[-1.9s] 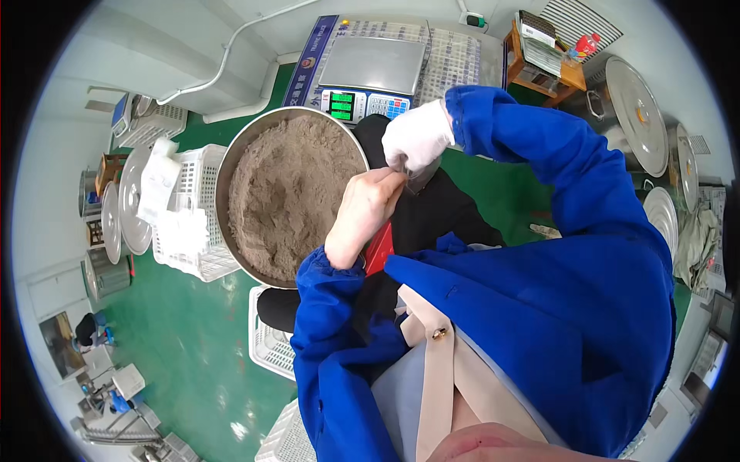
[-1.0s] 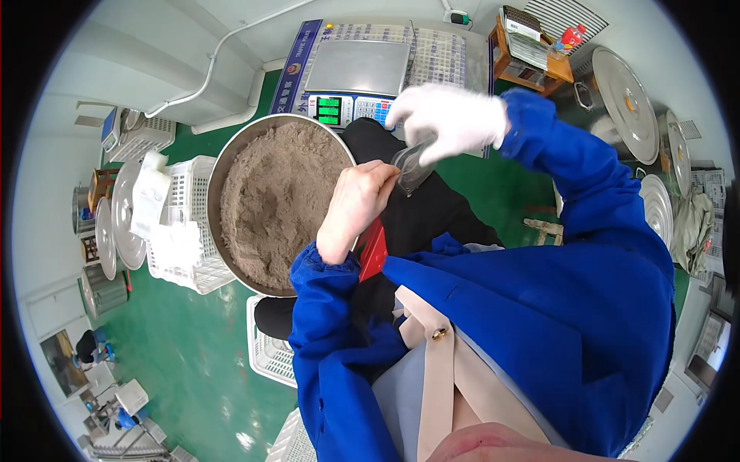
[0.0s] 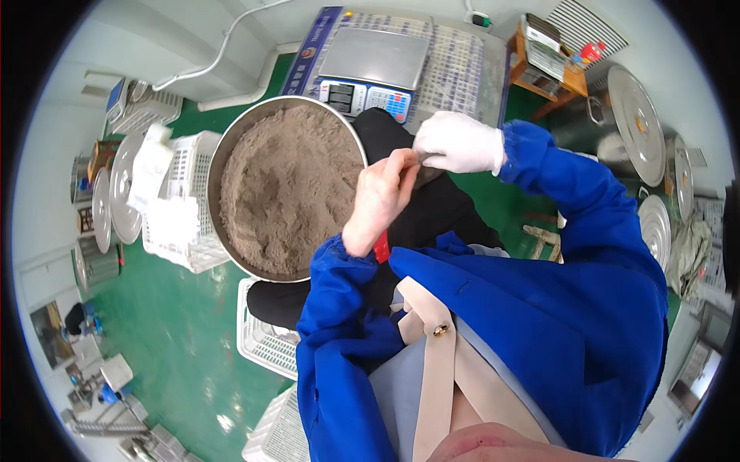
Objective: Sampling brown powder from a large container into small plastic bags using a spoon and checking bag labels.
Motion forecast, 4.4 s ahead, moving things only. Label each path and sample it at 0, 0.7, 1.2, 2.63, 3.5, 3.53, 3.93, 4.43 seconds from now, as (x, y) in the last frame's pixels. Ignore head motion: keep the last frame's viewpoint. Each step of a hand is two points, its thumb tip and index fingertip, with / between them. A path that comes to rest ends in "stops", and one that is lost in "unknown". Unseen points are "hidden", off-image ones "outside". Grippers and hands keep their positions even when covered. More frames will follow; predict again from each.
clear plastic sample bag: (425, 171) (257, 314) hidden hidden hidden hidden hidden hidden
clear plastic sample bag: hidden hidden hidden hidden (172, 208) (166, 211) (287, 197) (309, 209)
left hand: (414, 167)/(412, 159) (265, 351)/(259, 348) (207, 272)/(190, 275) (184, 218)/(182, 222) (174, 223)/(172, 219) (165, 227)/(162, 223) (265, 228)/(264, 219) (286, 232)/(277, 227)
right hand: (433, 170)/(425, 157) (351, 151)/(350, 147) (348, 214)/(333, 200) (345, 221)/(342, 218) (345, 222)/(332, 210) (346, 223)/(331, 209) (313, 169)/(305, 178) (335, 194)/(337, 202)

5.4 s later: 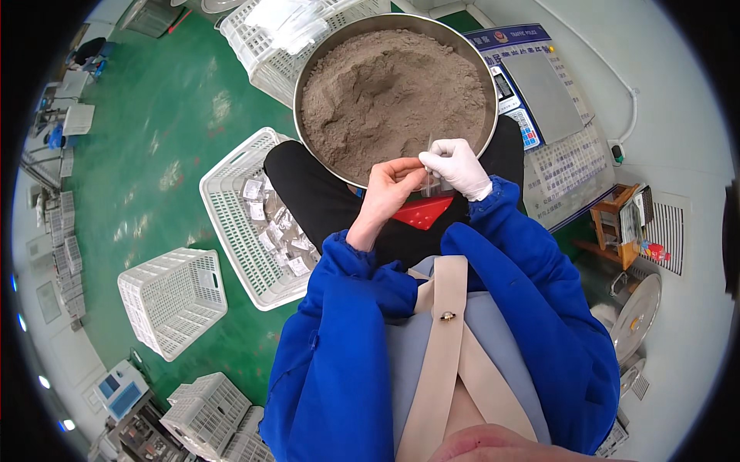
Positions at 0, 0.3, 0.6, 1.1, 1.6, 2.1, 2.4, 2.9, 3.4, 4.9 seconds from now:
clear plastic sample bag: (430, 171) (428, 174) (429, 178) (430, 182) (434, 179) (438, 181) (440, 182) (441, 183) (444, 194) (450, 159)
left hand: (421, 169)/(425, 162) (421, 171)/(426, 166) (422, 176)/(428, 171) (422, 181)/(429, 179) (419, 175)/(426, 176) (428, 180)/(429, 180) (429, 181)/(431, 180) (429, 180)/(431, 182) (428, 182)/(429, 183) (421, 181)/(434, 161)
right hand: (420, 155)/(428, 169) (417, 161)/(425, 173) (418, 166)/(427, 179) (419, 171)/(425, 181) (428, 158)/(428, 171) (429, 157)/(430, 172) (432, 156)/(432, 171) (433, 158)/(433, 173) (427, 165)/(430, 178) (448, 165)/(442, 173)

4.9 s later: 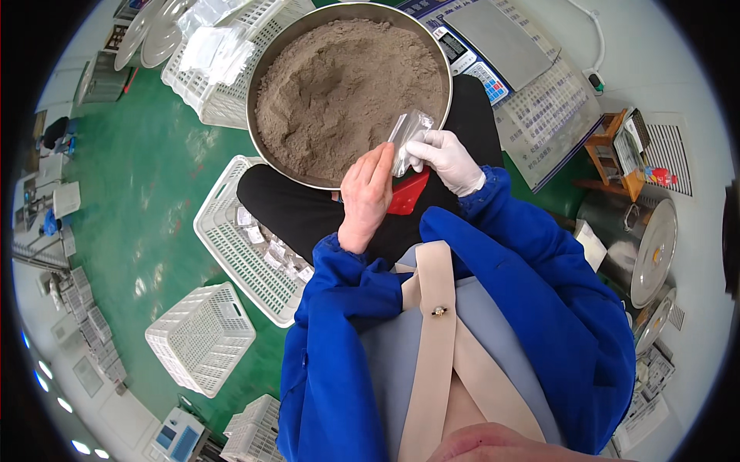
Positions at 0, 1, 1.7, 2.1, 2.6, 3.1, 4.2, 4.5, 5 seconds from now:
clear plastic sample bag: (408, 139) (411, 159) (423, 145) (413, 121) (374, 125) (361, 139) (335, 107) (346, 105) (353, 115)
metal spoon: (404, 125) (404, 125) hidden hidden hidden hidden (389, 126) (387, 128) (401, 116)
left hand: (386, 169)/(391, 146) (400, 178)/(399, 162) (406, 156)/(412, 159) (419, 147)/(413, 148) (378, 169)/(373, 161) (366, 167)/(361, 168) (338, 136)/(345, 123) (348, 130)/(355, 119) (354, 135)/(360, 129)
right hand: (407, 145)/(404, 155) (397, 160)/(402, 171) (411, 145)/(421, 157) (420, 112)/(426, 104) (382, 121)/(376, 110) (380, 152)/(369, 144) (385, 116)/(388, 118) (384, 120)/(386, 126) (411, 72)/(409, 87)

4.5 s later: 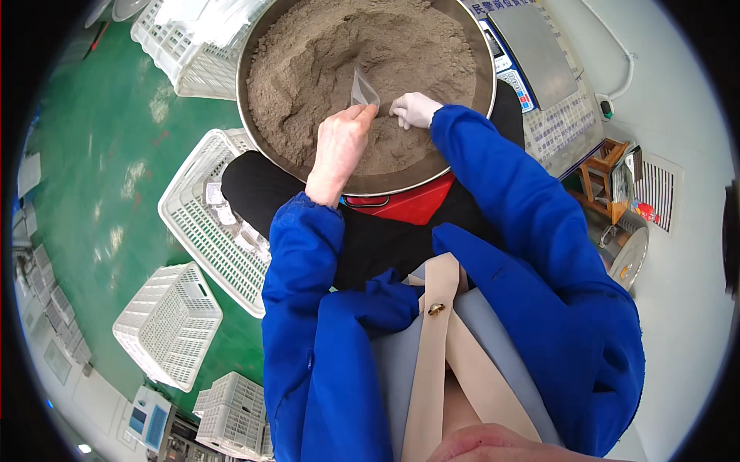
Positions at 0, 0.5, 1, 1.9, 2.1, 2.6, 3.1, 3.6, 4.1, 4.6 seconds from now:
clear plastic sample bag: (364, 90) (367, 101) (377, 113) (364, 104) (361, 103) (363, 102) (368, 112) (377, 121) (407, 121) (423, 127)
metal spoon: (392, 115) (425, 115) (391, 112) (398, 136) (398, 136) (414, 115) (414, 83) hidden hidden hidden
left hand: (362, 121)/(372, 109) (366, 127)/(374, 120) (373, 136)/(374, 138) (367, 123)/(367, 126) (367, 123)/(365, 125) (366, 123)/(365, 124) (369, 129)/(367, 128) (369, 132)/(371, 129) (394, 148)/(404, 140) (404, 160)/(417, 151)
right hand: (392, 107)/(390, 112) (450, 70)/(440, 84) (400, 104)/(403, 98) (411, 97)/(408, 109) (406, 100)/(404, 111) (440, 70)/(430, 83) (448, 47)/(436, 57) (411, 101)/(396, 97) (444, 107)/(434, 104) (482, 92)/(470, 86)

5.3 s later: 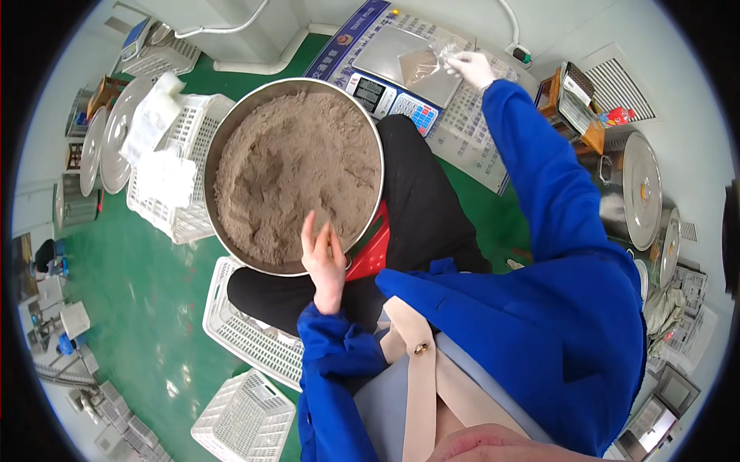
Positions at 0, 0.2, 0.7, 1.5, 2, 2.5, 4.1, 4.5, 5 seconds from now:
clear plastic sample bag: (425, 64) (433, 75) (432, 78) (394, 86) (329, 223) (303, 227) (320, 216) (340, 233) (349, 245)
metal spoon: hidden hidden hidden hidden hidden (350, 174) (363, 165) hidden hidden
left hand: (327, 231)/(325, 225) (340, 245)/(333, 233) (347, 240)/(342, 225) (337, 198)/(328, 177) (315, 249)/(314, 242) (305, 252)/(304, 250) (319, 240)/(318, 241) (331, 249)/(329, 245) (338, 253)/(341, 247)
right hand: (445, 59)/(443, 61) (449, 79)/(447, 80) (470, 86)/(469, 90) (411, 88)/(409, 83) (334, 208)/(326, 207) (348, 178)/(350, 171) (366, 161)/(366, 160) (327, 208)/(322, 204) (338, 224)/(331, 223)

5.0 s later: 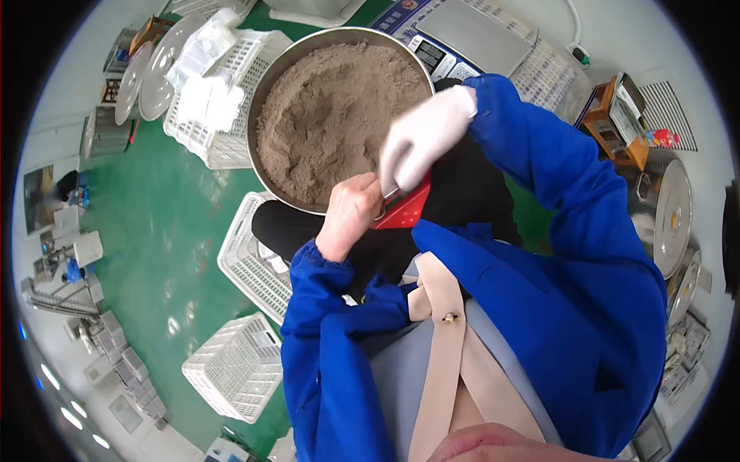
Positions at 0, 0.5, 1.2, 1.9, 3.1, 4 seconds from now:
clear plastic sample bag: (390, 191) (394, 166) (394, 173) (367, 172) (369, 190) (366, 199)
left hand: (376, 198)/(381, 191) (375, 193)/(379, 185) (373, 205)/(378, 195) (350, 191)/(349, 188) (333, 209)/(333, 204) (352, 208)/(350, 203)
right hand: (388, 160)/(379, 161) (381, 135)/(366, 122) (399, 158)/(404, 151) (381, 153)/(354, 141) (370, 82)/(351, 54) (373, 204)/(363, 193)

